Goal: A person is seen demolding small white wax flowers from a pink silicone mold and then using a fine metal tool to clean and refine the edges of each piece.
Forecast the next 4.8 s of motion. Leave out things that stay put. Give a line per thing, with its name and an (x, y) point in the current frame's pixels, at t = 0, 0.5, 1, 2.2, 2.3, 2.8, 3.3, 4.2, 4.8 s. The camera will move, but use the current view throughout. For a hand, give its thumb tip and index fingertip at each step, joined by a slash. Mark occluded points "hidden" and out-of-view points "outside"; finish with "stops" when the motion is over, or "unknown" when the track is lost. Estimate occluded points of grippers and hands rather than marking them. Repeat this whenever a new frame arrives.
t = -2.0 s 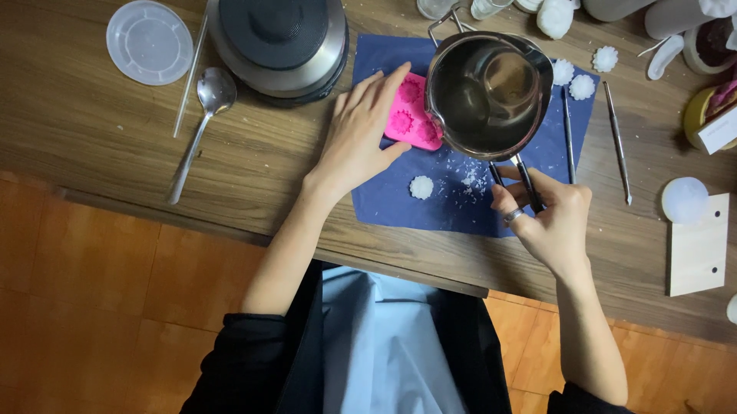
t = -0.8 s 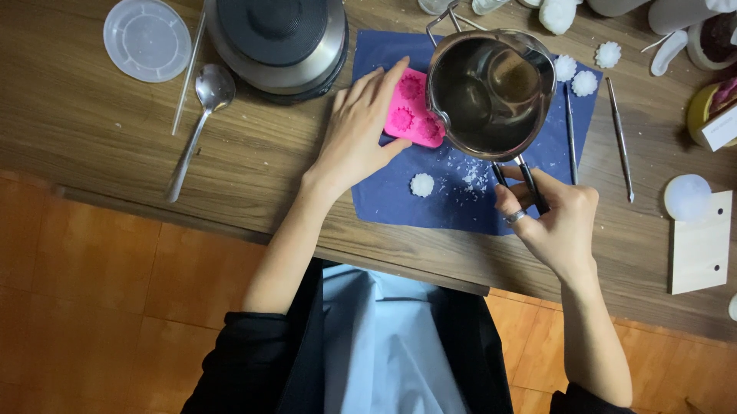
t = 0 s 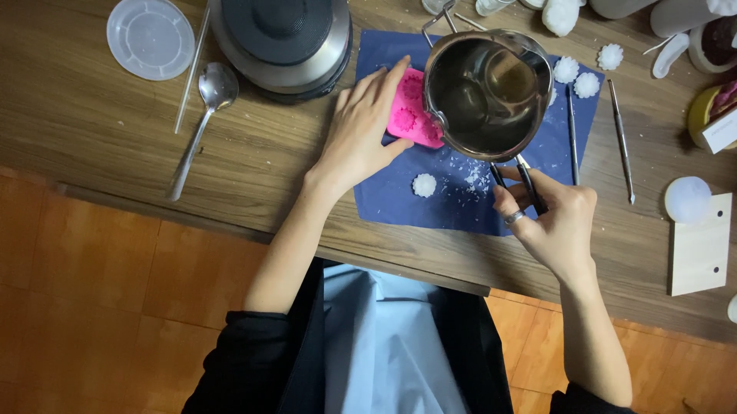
steel melting pot with black handle: (487, 95) (487, 95) (490, 96) (491, 95) (490, 96) (489, 96) (488, 96) (544, 72) (544, 73)
left hand: (415, 145)/(405, 59) (416, 145)/(399, 57) (416, 153)/(411, 55) (438, 151)/(414, 52) (436, 152)/(413, 52) (441, 156)/(398, 48) (441, 156)/(401, 50) (439, 158)/(406, 47) (428, 155)/(405, 43)
right hand: (498, 188)/(499, 176) (500, 190)/(501, 175) (497, 187)/(504, 175) (494, 186)/(501, 174) (493, 188)/(501, 174) (500, 190)/(501, 176) (500, 190)/(499, 177) (528, 178)/(530, 162) (530, 182)/(530, 163)

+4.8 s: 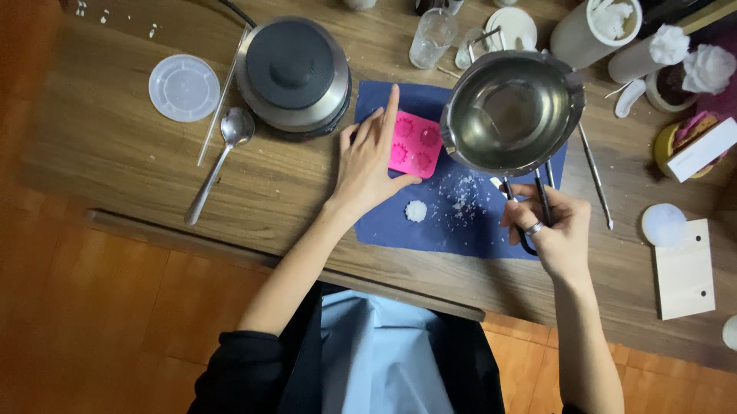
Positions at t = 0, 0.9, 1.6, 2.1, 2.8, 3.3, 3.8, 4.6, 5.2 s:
steel melting pot with black handle: (511, 113) (444, 116) (441, 122) (438, 122) (437, 121) (440, 120) (440, 120) (496, 92) (530, 89)
pink silicone mold: (415, 144) (399, 154) (399, 154) (400, 155) (400, 155) (401, 155) (400, 155) (410, 143) (413, 142)
left hand: (418, 183)/(393, 90) (390, 172)/(369, 101) (388, 170)/(369, 108) (389, 171)/(369, 109) (394, 173)/(371, 103) (394, 171)/(372, 105) (395, 173)/(371, 105) (398, 172)/(372, 107) (400, 171)/(378, 109)
right hand: (507, 204)/(507, 188) (458, 198)/(462, 186) (458, 203)/(463, 189) (457, 201)/(461, 191) (455, 201)/(461, 189) (456, 200)/(464, 190) (459, 200)/(464, 190) (494, 187)/(496, 180) (516, 185)/(513, 174)

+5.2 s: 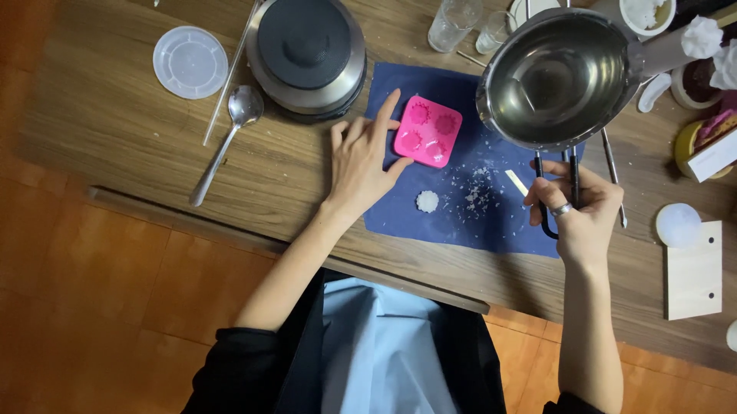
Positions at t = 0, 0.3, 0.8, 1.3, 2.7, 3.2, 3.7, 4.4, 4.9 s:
steel melting pot with black handle: (558, 79) (542, 74) (496, 71) (485, 73) (468, 76) (463, 76) (462, 77) (466, 79) (456, 82)
left hand: (413, 160)/(395, 95) (416, 160)/(399, 96) (419, 170)/(409, 99) (415, 158)/(412, 102) (418, 157)/(401, 123) stops
right hand: (536, 180)/(533, 169) (525, 174)/(524, 166) (486, 164)/(492, 149) (479, 164)/(485, 150) (475, 162)/(484, 150) (469, 163)/(480, 151) (470, 162)/(478, 151) (474, 164)/(482, 155) (469, 166)/(475, 157)

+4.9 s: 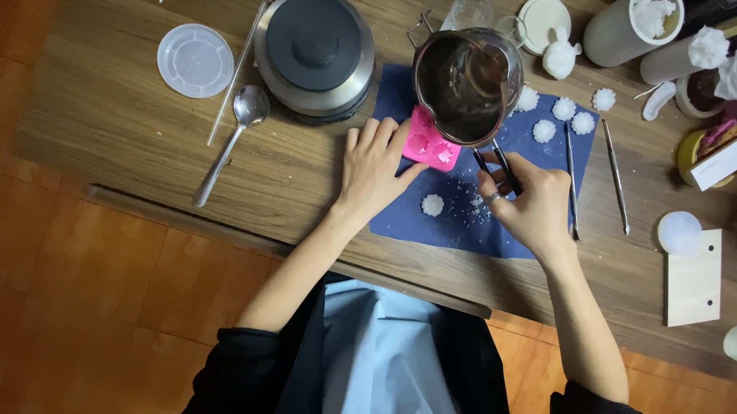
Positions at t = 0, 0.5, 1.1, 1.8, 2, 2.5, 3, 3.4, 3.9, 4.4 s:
steel melting pot with black handle: (466, 86) (473, 82) (479, 78) (477, 81) (479, 80) (514, 75) (522, 77) (492, 78) (477, 83) (475, 83)
left hand: (426, 164)/(409, 125) (426, 168)/(408, 122) (424, 167)/(409, 122) (426, 168)/(407, 123) (425, 168)/(408, 122) (429, 171)/(407, 122) (403, 129)/(414, 101) (402, 126)/(416, 105) (399, 128)/(411, 113) (398, 130)/(410, 115)
right hand: (477, 171)/(483, 162) (482, 168)/(489, 157) (481, 165)/(491, 156) (485, 168)/(491, 159) (485, 167)/(494, 157) (502, 165)/(509, 154) (511, 169)/(514, 161) (491, 168)/(500, 155) (481, 170)/(490, 160) (475, 170)/(490, 159)

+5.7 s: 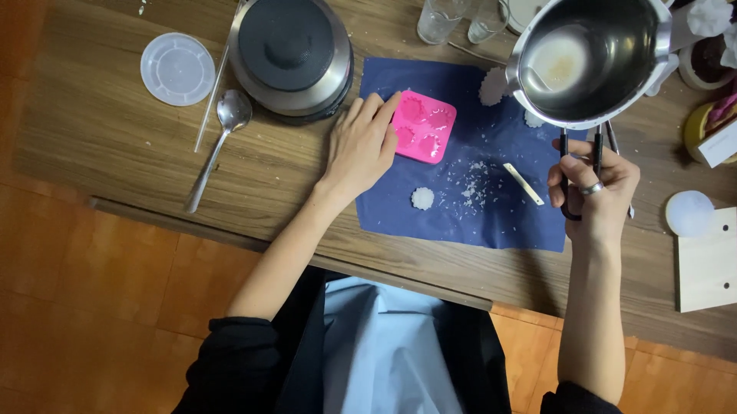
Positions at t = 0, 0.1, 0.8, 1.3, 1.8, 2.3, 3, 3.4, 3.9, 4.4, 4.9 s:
steel melting pot with black handle: (588, 60) (587, 60) (595, 59) (594, 60) (332, 7) (262, 14) (255, 19) stops
left hand: (388, 126)/(400, 92) (390, 129)/(400, 93) (422, 142)/(400, 87) (427, 162)/(430, 73) (383, 165)/(383, 159) (390, 171)/(378, 173) (394, 152)/(395, 120) (393, 150)/(396, 116) (407, 169)/(403, 104) (409, 156)/(398, 101) (409, 157)/(397, 99)
right hand: (563, 159)/(555, 147) (562, 160)/(555, 148) (566, 166)/(559, 154) (572, 171)/(563, 161) (383, 122)/(368, 107) (301, 131)/(286, 109) (423, 179)/(455, 105) (424, 167)/(448, 97) (454, 113)/(430, 90) (439, 102)/(409, 90) (443, 105)/(406, 90)

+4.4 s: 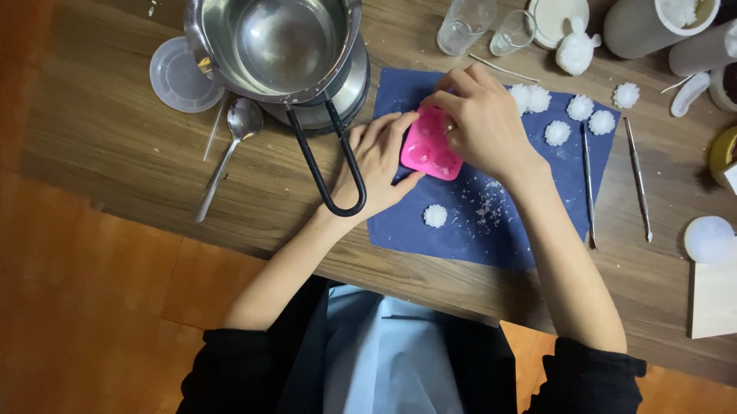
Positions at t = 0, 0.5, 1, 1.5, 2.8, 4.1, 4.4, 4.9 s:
thin metal sculpting tool: (588, 185) (588, 185) (588, 185) (588, 185) (550, 147) (477, 157) stops
right hand: (459, 117)/(427, 104) (462, 121)/(425, 103) (456, 124)/(463, 117) (562, 204)/(564, 200) (537, 142)/(524, 131) (455, 151)/(456, 147) stops

